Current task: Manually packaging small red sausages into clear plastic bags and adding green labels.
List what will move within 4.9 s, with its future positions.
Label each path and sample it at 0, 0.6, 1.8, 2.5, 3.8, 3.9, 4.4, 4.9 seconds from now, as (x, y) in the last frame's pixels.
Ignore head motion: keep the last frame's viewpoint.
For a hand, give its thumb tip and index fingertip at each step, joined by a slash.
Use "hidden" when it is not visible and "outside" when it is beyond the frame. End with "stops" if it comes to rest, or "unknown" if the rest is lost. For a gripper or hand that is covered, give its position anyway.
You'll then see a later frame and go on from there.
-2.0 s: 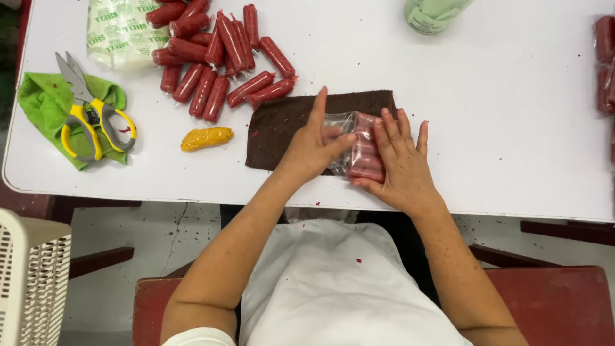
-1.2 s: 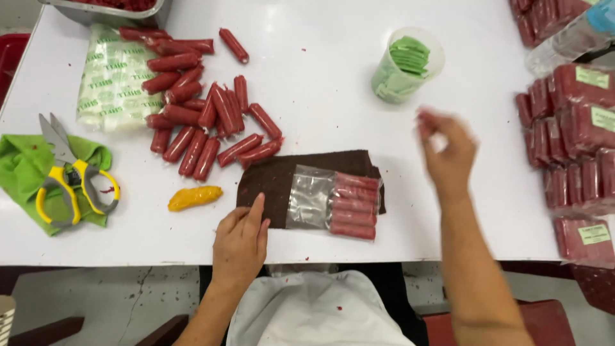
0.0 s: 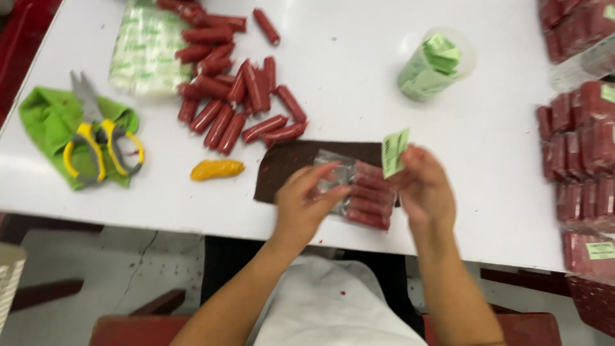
clear plastic bag of five red sausages: (356, 190) (349, 191) (343, 197) (346, 199) (341, 203) (338, 209) (325, 215) (323, 216)
green paper label: (395, 154) (320, 183) (344, 205) (335, 192) (330, 203) (337, 216) (323, 228) (326, 226)
left hand: (348, 191)/(337, 167) (310, 184)/(310, 182) (336, 204)/(337, 201) (331, 196)/(328, 196) (323, 211)/(321, 211) (335, 215)/(334, 211) (313, 234)/(316, 233) (315, 229)/(319, 228)
right hand: (404, 153)/(409, 157) (362, 233)/(391, 163) (372, 218)/(393, 170) (375, 211)/(395, 178) (306, 265)/(317, 223) (302, 269)/(309, 232) (360, 226)/(367, 198) (361, 223)/(364, 195)

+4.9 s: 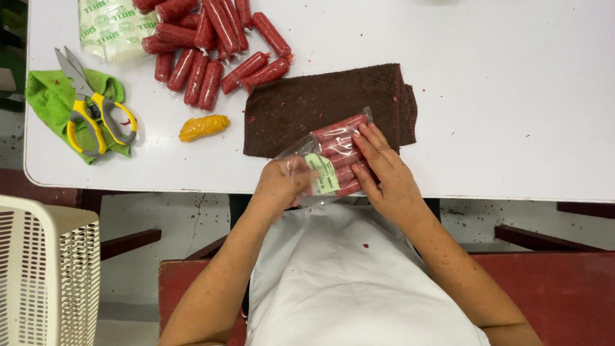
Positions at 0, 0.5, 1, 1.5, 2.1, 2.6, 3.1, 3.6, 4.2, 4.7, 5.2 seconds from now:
clear plastic bag of five red sausages: (329, 161) (329, 165) (319, 173) (323, 169) (313, 175) (305, 175) (300, 186) (302, 183) (343, 155) (346, 177) (343, 164)
green paper label: (322, 173) (322, 180) (315, 189) (303, 189) (322, 179) (310, 173) (304, 180) (314, 178) hidden hidden (336, 186)
left hand: (310, 178)/(315, 176) (312, 182)/(313, 181) (308, 196)/(302, 196) (303, 193)/(296, 196) (289, 219)/(311, 172) (276, 224)/(270, 184) (299, 224)/(288, 172) (280, 218)/(276, 214) (299, 160)/(306, 148) (301, 197)/(305, 164) (336, 198)/(283, 114)
right hand: (355, 167)/(354, 135) (279, 244)/(274, 198) (346, 178)/(346, 147) (325, 215)/(320, 196) (311, 229)/(300, 198) (325, 179)/(316, 171) (263, 145)/(263, 155) (269, 163)/(268, 156) (370, 162)/(386, 117) (387, 171)/(414, 137) (379, 167)/(436, 111)

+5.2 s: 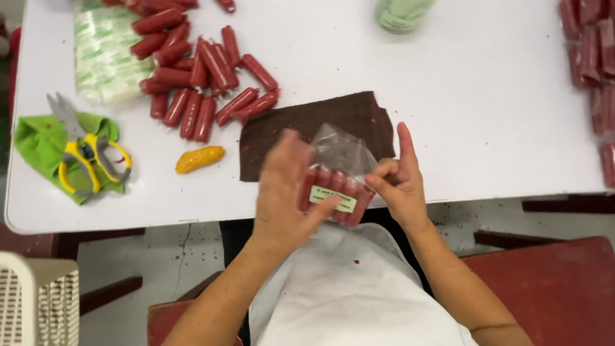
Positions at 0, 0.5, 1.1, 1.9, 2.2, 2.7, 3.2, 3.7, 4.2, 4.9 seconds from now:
clear plastic bag of five red sausages: (336, 180) (347, 161) (344, 156) (339, 154) (343, 150) (344, 143) outside hidden hidden hidden
green paper label: (332, 200) hidden hidden hidden hidden (352, 159) outside hidden hidden hidden
left hand: (338, 205)/(287, 135) (320, 170)/(317, 160) (343, 130)/(340, 126) (314, 153)/(284, 111) (363, 188)/(367, 155) (338, 165)/(327, 141) (359, 179)/(356, 148) (357, 176)/(354, 157) (107, 116)/(91, 104) (307, 222)/(303, 224)
right hand: (368, 179)/(409, 127) (369, 157)/(422, 104) (370, 157)/(427, 109) (369, 151)/(426, 104) (366, 146)/(403, 96) (363, 158)/(408, 100) outside unknown

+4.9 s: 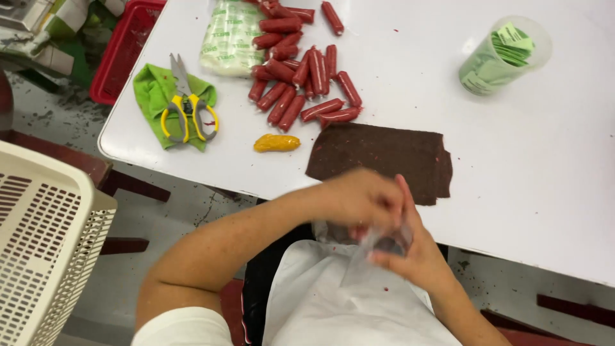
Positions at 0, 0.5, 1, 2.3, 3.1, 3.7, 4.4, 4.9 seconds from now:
clear plastic bag: (377, 252) (457, 163) (432, 159) (434, 148) (439, 142) (445, 139) stops
small red sausage: (338, 116) (338, 116) (339, 117) (381, 159) (391, 172) (391, 172) (391, 172) (398, 173)
small red sausage: (322, 110) (322, 110) hidden (369, 150) (357, 158) (371, 157) (379, 159) (384, 155)
small red sausage: (349, 89) (349, 89) (349, 89) (349, 89) (356, 88) (364, 150) (369, 149) (390, 144)
small red sausage: (316, 71) (316, 71) (316, 71) (316, 71) (316, 71) (316, 71) (321, 58) hidden
left hand: (382, 219)/(380, 220) (432, 173)/(426, 174) (328, 110)/(338, 100) (393, 173)/(382, 144) (334, 89)/(368, 73) (369, 166)/(387, 147) (340, 64)/(341, 53) (389, 162)/(403, 141)
right hand: (374, 258)/(410, 178) (469, 160)/(540, 144) (411, 189)/(418, 176) (414, 179)/(413, 170) (424, 175)/(419, 165) (438, 173)/(424, 165) (431, 174)/(420, 167) (432, 172)/(422, 166)

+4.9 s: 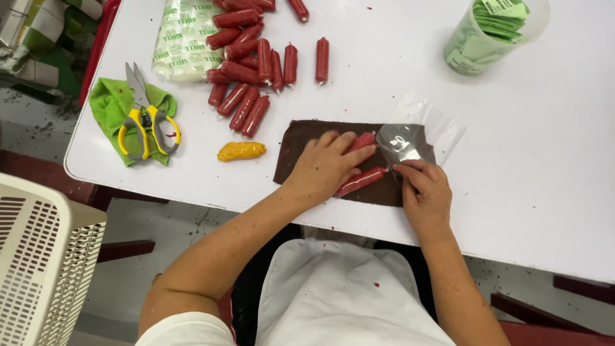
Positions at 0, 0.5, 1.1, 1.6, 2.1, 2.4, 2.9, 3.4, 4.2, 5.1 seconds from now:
clear plastic bag: (418, 133) (425, 133) (399, 156) (405, 165) (391, 164) (380, 167) (372, 159) (361, 165) stops
small red sausage: (361, 181) (371, 187) (347, 230) (372, 209) (397, 188) (414, 175) (400, 181) (388, 185) (379, 185) (383, 184)
small red sausage: (354, 157) (369, 175) (356, 213) (349, 211) (377, 183) (398, 163) (392, 166) (382, 172) (373, 173) (376, 172)
small red sausage: (359, 143) (372, 166) (359, 199) (371, 181) (382, 163) (389, 151) (386, 150) (372, 157) (366, 152) (365, 155)
small red sausage: hidden hidden hidden hidden hidden (385, 142) (376, 136) (368, 144) (362, 140) (363, 142)
small red sausage: (322, 60) (322, 60) (322, 60) (322, 60) (322, 60) (322, 60) (322, 60) (322, 60) (322, 60) (374, 61)
left hand: (357, 164)/(370, 141) (362, 188)/(383, 175) (352, 239)/(363, 190) (369, 221)/(360, 183) (350, 229)/(357, 174) (399, 210)/(419, 158) (379, 178)/(383, 155) (373, 189)/(365, 177) (363, 197)/(365, 177) (352, 71)/(372, 40)
right hand: (406, 173)/(395, 167) (408, 181)/(394, 165) (384, 220)/(377, 187) (366, 213)/(349, 185) (358, 218)/(352, 178) (342, 207)/(329, 189) (411, 153)/(410, 143) (399, 161)/(397, 148) (396, 164)/(387, 150) outside/(564, 318)

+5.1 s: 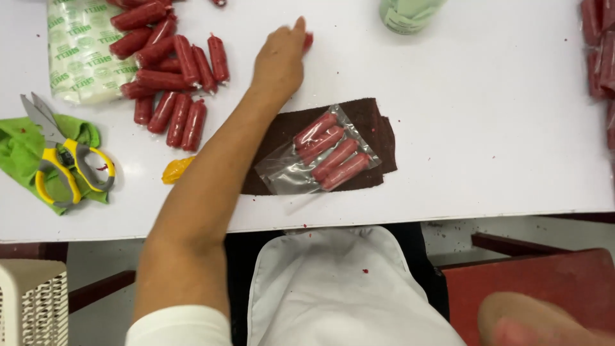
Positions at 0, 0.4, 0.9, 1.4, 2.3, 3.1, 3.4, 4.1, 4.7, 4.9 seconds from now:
clear plastic bag: (317, 156) (314, 157) (318, 153) (318, 157) (338, 144) (345, 147) (339, 162) (338, 154) (319, 159) (330, 157)
small red sausage: (345, 171) (345, 171) (341, 174) (341, 180) (360, 158) (367, 154) (357, 150) (361, 155) (348, 185) hidden
small red sausage: (335, 160) (335, 160) (332, 165) (332, 171) (350, 149) (354, 151) (343, 150) (348, 147) (341, 175) hidden
small red sausage: (321, 143) (321, 143) (325, 139) (322, 142) (329, 132) (331, 144) (321, 151) (323, 134) (326, 149) hidden
small red sausage: (315, 130) (315, 130) (315, 129) (311, 135) (316, 126) (317, 143) (309, 160) (311, 135) (320, 138) hidden
small red sausage: (305, 42) (241, 202) (317, 161) (324, 158) (339, 141) (338, 152) (329, 154) (335, 144) (331, 167) hidden
left hand: (285, 56)/(299, 17) (240, 212)/(239, 194) (309, 172)/(312, 160) (312, 180)/(317, 159) (335, 165)/(325, 169) (301, 187)/(297, 187) (306, 221)/(303, 225) (344, 177)/(336, 167) (282, 203)/(251, 167) (301, 186)/(266, 142)
right hand: (538, 327)/(529, 290) (352, 149)/(344, 123) (345, 148)/(337, 119) (342, 154)/(331, 127) (327, 110)/(305, 90) (343, 197)/(316, 182) (317, 186)/(305, 178) (348, 219)/(344, 218) (329, 153)/(313, 135) (334, 177)/(340, 135)

